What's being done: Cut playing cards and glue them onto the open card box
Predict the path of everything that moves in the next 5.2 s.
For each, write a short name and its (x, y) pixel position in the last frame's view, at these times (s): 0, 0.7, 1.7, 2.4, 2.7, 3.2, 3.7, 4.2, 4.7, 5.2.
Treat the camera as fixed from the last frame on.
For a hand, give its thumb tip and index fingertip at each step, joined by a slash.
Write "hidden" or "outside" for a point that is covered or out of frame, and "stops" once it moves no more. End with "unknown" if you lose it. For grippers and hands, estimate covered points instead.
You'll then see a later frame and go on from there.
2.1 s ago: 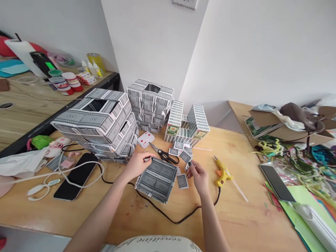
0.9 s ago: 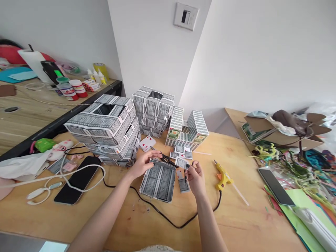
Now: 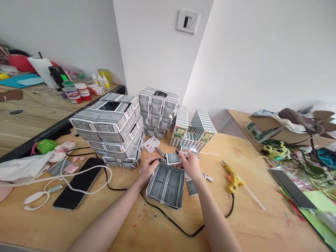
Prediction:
folded playing-card piece: (173, 158) (169, 156) (164, 158) (163, 160) (162, 161) (162, 161) (162, 161) (162, 161) (161, 161) (163, 158)
right hand: (178, 153)/(179, 158) (173, 157)/(173, 155) (169, 159)/(168, 157) (169, 159)/(164, 157) (168, 161)/(164, 160) (166, 160)/(166, 161) (166, 159)/(166, 160) (167, 160)/(166, 161) (164, 160)/(164, 162) (169, 161)/(163, 159)

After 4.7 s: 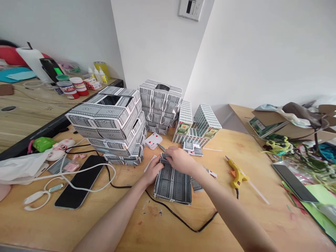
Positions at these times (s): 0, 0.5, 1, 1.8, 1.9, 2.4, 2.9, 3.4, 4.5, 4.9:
left hand: (163, 165)/(168, 161) (163, 165)/(170, 157) (163, 166)/(170, 157) (163, 166)/(171, 159) (163, 166)/(171, 160) (164, 166)/(171, 159) (160, 166)/(168, 158) (159, 164)/(166, 157) (161, 165)/(167, 163) (161, 165)/(164, 167)

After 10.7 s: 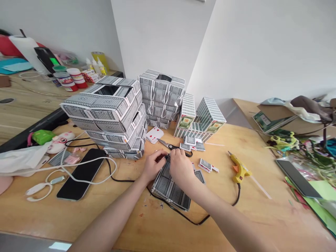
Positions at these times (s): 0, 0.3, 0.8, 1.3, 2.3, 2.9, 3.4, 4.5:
open playing-card box: (172, 186) (173, 185) (174, 183) (175, 182) (175, 181) (174, 182) (174, 184) (180, 166)
left hand: (164, 159)/(169, 157) (165, 159)/(169, 157) (163, 159)/(169, 155) (163, 159)/(167, 155) (164, 159)/(168, 154) (164, 159)/(169, 155) (164, 159)/(169, 155) (169, 150)/(173, 150)
right hand: (175, 159)/(172, 157) (177, 158)/(173, 157) (174, 156)/(170, 156) (179, 157)/(172, 154) (183, 158)/(180, 159) (176, 156)/(172, 157) (177, 157)/(172, 159) unknown

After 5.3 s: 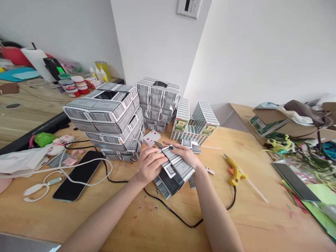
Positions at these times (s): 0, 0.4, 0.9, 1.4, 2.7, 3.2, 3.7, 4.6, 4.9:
open playing-card box: (173, 172) (173, 173) (172, 174) (172, 176) (169, 165) (170, 164) (169, 164) (163, 171) (163, 172)
left hand: (163, 159)/(168, 161) (166, 166)/(168, 159) (159, 163)/(167, 159) (161, 161)/(170, 160) (159, 153)/(163, 145) (159, 152)/(162, 144) (158, 153)/(161, 144) (155, 151)/(161, 146) (155, 152)/(161, 147)
right hand: (172, 150)/(165, 143) (172, 150)/(166, 144) (171, 151)/(165, 145) (172, 149)/(166, 144) (122, 82)/(112, 80) (172, 122)/(169, 122) (166, 145)/(161, 146) (163, 149)/(159, 149) (163, 149)/(159, 150)

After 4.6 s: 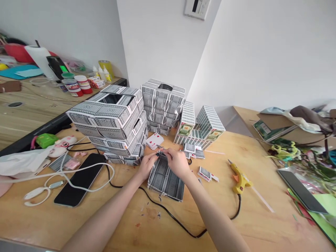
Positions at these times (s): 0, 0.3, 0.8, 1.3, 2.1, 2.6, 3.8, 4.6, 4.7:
open playing-card box: (166, 177) (167, 178) (167, 177) (164, 180) (165, 185) stops
folded playing-card piece: hidden hidden hidden (190, 148) (191, 147) (189, 149) (181, 161) (173, 161) (173, 161)
left hand: (159, 156)/(165, 150) (159, 157)/(165, 151) (159, 157)/(163, 150) (160, 156)/(165, 152) (162, 160)/(167, 161) (161, 162)/(166, 157) (159, 161)/(165, 162) stops
right hand: (167, 154)/(163, 153) (167, 153)/(163, 155) (170, 157)/(165, 149) (171, 159)/(167, 159) (193, 151)/(191, 146) (190, 153)/(193, 149) (185, 162)/(182, 162) (177, 162)/(172, 162) (178, 162)/(172, 161)

